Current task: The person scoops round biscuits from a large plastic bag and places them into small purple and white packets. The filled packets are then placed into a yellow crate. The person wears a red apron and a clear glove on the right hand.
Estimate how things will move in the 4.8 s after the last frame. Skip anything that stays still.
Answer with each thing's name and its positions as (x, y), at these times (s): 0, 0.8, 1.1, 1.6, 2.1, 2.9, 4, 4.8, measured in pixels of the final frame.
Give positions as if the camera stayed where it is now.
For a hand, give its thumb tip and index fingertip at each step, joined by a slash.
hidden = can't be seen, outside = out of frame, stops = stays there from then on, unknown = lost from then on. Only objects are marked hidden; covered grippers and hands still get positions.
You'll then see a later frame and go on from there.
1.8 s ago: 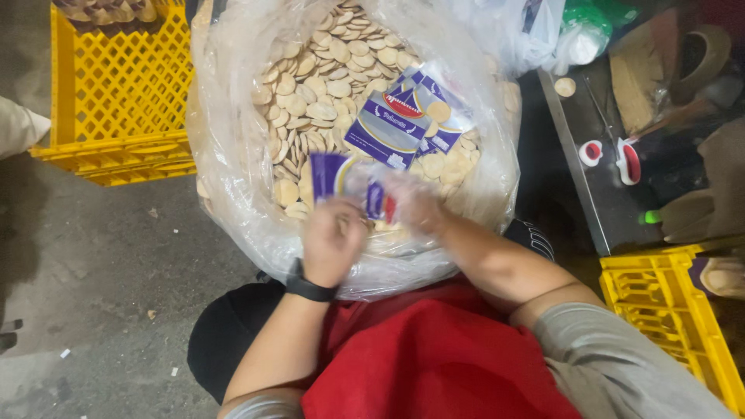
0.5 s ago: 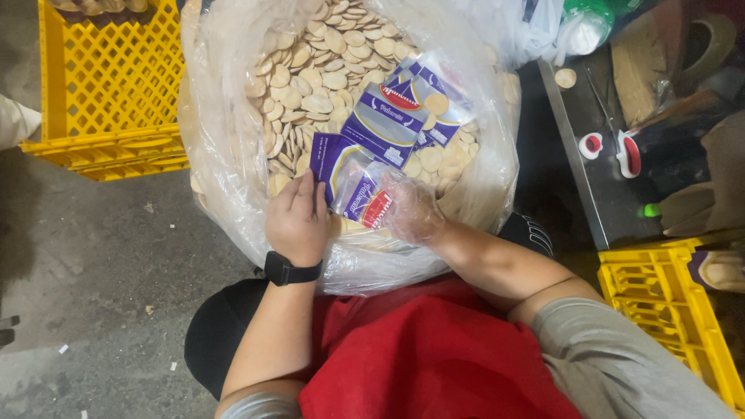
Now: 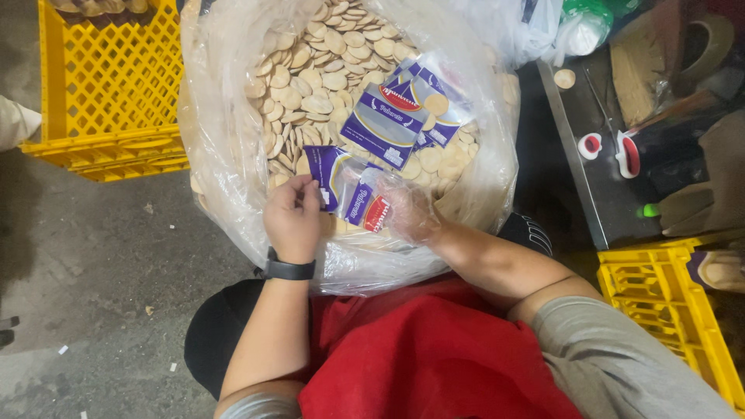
purple and white packet: (349, 189) (357, 178) (353, 175) (366, 196) (298, 223) (356, 211) (401, 197) (254, 184)
handful of round biscuits: hidden hidden hidden hidden hidden (445, 170) (409, 172) hidden
left hand: (314, 183)/(310, 180) (315, 190)/(319, 189) (310, 190)/(317, 188) (358, 217)/(358, 196) (258, 259)/(256, 224) (324, 220)/(330, 204) (400, 188)/(390, 172) (215, 209)/(201, 170)
right hand: (379, 199)/(370, 179) (401, 172)/(383, 161) (386, 191)/(378, 179) (353, 224)/(353, 213) (378, 186)/(409, 202) (437, 165)/(419, 156) (415, 180)/(417, 152) (322, 182)/(291, 173)

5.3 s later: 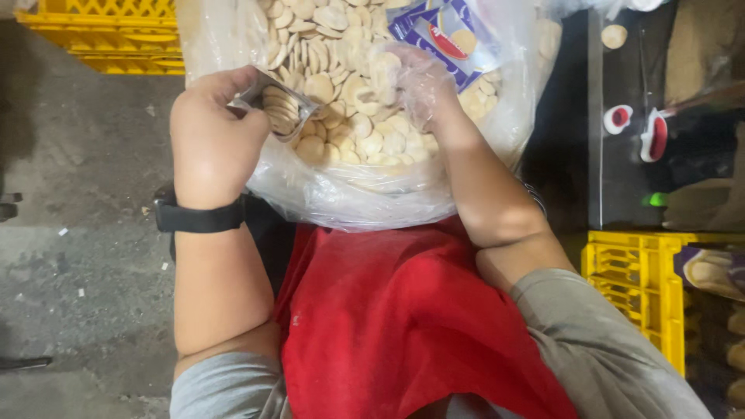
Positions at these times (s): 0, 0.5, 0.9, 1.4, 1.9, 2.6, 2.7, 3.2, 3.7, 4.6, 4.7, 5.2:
purple and white packet: (279, 107) (272, 117) (277, 121) (285, 128) (298, 131) (341, 135) (340, 133) (342, 112) (344, 77) (342, 87) (341, 88) (556, 74)
handful of round biscuits: (387, 70) (409, 83) hidden hidden hidden (345, 94) (345, 108) hidden hidden hidden hidden hidden
left hand: (253, 111)/(250, 70) (245, 127)/(240, 84) (254, 130)/(248, 90) (260, 138)/(257, 99) (271, 138)/(270, 98) (324, 117)/(322, 91) (332, 116)/(326, 89) (317, 85)/(305, 45) (335, 75)/(340, 41) (346, 116)/(345, 67) (354, 116)/(348, 66) (335, 117)/(327, 83)
right hand: (384, 67)/(374, 31) (401, 78)/(397, 49) (373, 150)/(366, 103) (361, 158)/(349, 124) (367, 112)/(359, 68) (348, 115)/(347, 74) (354, 120)/(341, 86) (358, 102)/(365, 99) (397, 76)/(393, 78) (399, 96)/(393, 85) (396, 107)/(399, 106) (547, 118)/(584, 123)

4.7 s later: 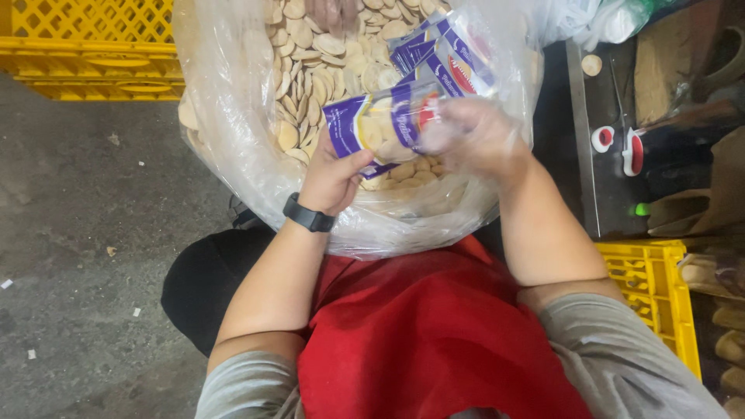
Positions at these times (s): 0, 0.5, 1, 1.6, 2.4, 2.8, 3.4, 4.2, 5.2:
purple and white packet: (382, 126) (605, 115) (698, 344) (730, 332) (708, 306) (713, 306) (726, 306) stops
purple and white packet: (458, 70) (458, 70) (458, 70) (458, 70) (458, 70) (458, 70) (434, 82) (437, 87) (383, 194)
left hand: (375, 148)/(362, 99) (348, 149)/(336, 114) (310, 157)/(304, 137) (318, 165)/(308, 139) (317, 169)/(306, 136) (324, 161)/(311, 129) (327, 142)/(317, 111) (352, 141)/(357, 118) (367, 185)/(371, 193)
right hand: (417, 138)/(415, 136) (570, 147)/(603, 151) (685, 382)/(700, 386) (740, 358)/outside (648, 312)/(650, 271) (670, 272)/(673, 254) (401, 122)/(422, 100) (451, 109)/(445, 89) (412, 161)/(385, 129)

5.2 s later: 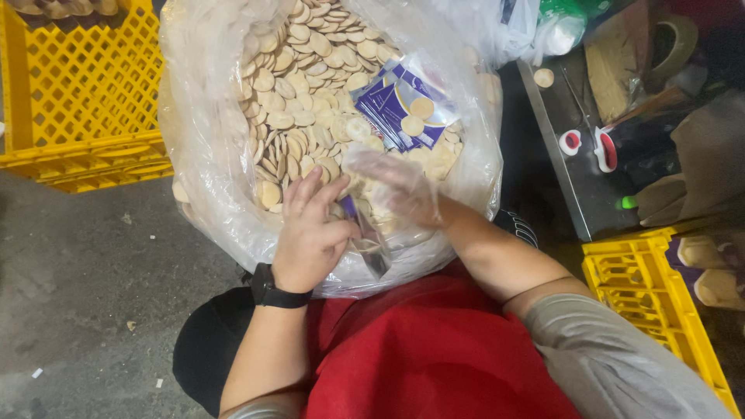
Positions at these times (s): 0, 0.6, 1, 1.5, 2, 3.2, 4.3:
purple and white packet: (363, 233) (362, 212) (350, 176) (338, 190) (336, 190) (332, 196) (360, 186)
left hand: (349, 227)/(353, 234) (340, 209)/(335, 202) (339, 204)/(334, 203) (347, 208)/(351, 204) (352, 213)/(352, 206) (360, 225)/(351, 228) (321, 192)/(312, 180)
right hand: (387, 198)/(359, 173) (370, 178)/(367, 162) (355, 196)/(347, 179) (356, 205)/(350, 204) (358, 206)/(345, 193) (363, 218)/(356, 212) (395, 189)/(375, 174)

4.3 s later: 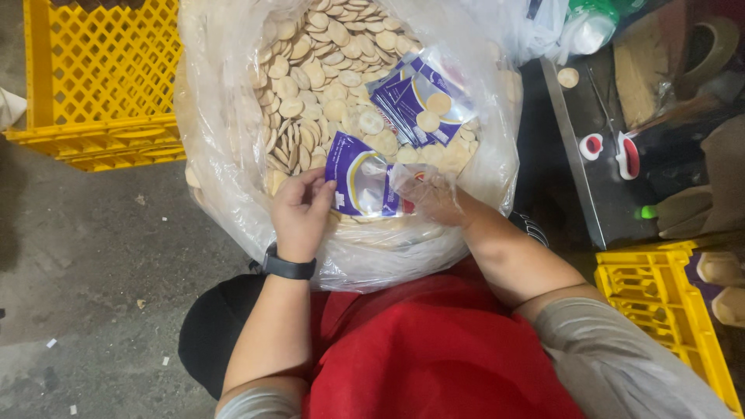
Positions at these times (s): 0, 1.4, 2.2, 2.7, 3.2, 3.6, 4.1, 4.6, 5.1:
purple and white packet: (370, 180) (370, 217) (365, 175) stops
left hand: (331, 185)/(322, 173) (341, 195)/(340, 177) (333, 176)/(323, 164) (330, 177)/(319, 164) (333, 179)/(322, 164) (332, 177)/(322, 169) (325, 172)/(319, 172) (330, 174)/(325, 163) (328, 178)/(325, 178)
right hand: (406, 185)/(386, 169) (399, 202)/(406, 213) (403, 190)/(380, 171) (395, 191)/(375, 179) (394, 194)/(375, 178) (396, 195)/(372, 179) (397, 192)/(379, 182) (393, 192)/(376, 183) (389, 187)/(386, 184)

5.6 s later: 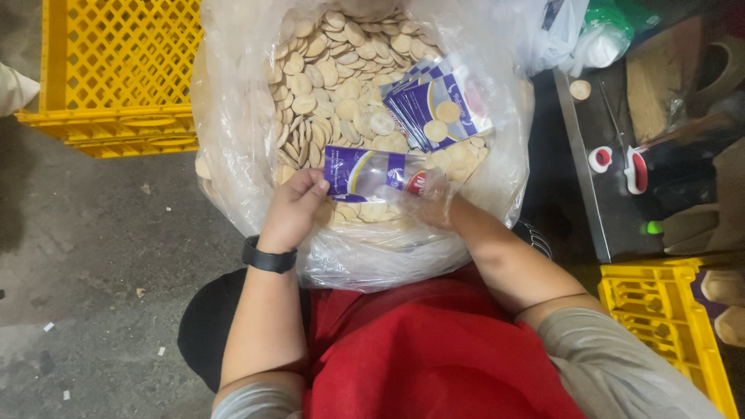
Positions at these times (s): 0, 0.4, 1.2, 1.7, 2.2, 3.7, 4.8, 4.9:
purple and white packet: (376, 176) (376, 176) (374, 169) (353, 217) (235, 146) (402, 186) (298, 163) (292, 171)
handful of round biscuits: hidden hidden hidden hidden hidden (411, 142) (297, 167) (299, 173)
left hand: (328, 178)/(333, 180) (328, 177)/(338, 173) (328, 174)/(331, 173) (343, 219)/(340, 204) (205, 184)/(189, 164) (382, 190)/(381, 168) (267, 175)/(264, 142) (262, 185)/(259, 152)
right hand: (386, 194)/(397, 199) (405, 179)/(405, 187) (422, 179)/(414, 185) (365, 238)/(350, 231) (301, 132)/(323, 123) (414, 156)/(416, 118) (391, 126)/(366, 97) (407, 147)/(355, 104)

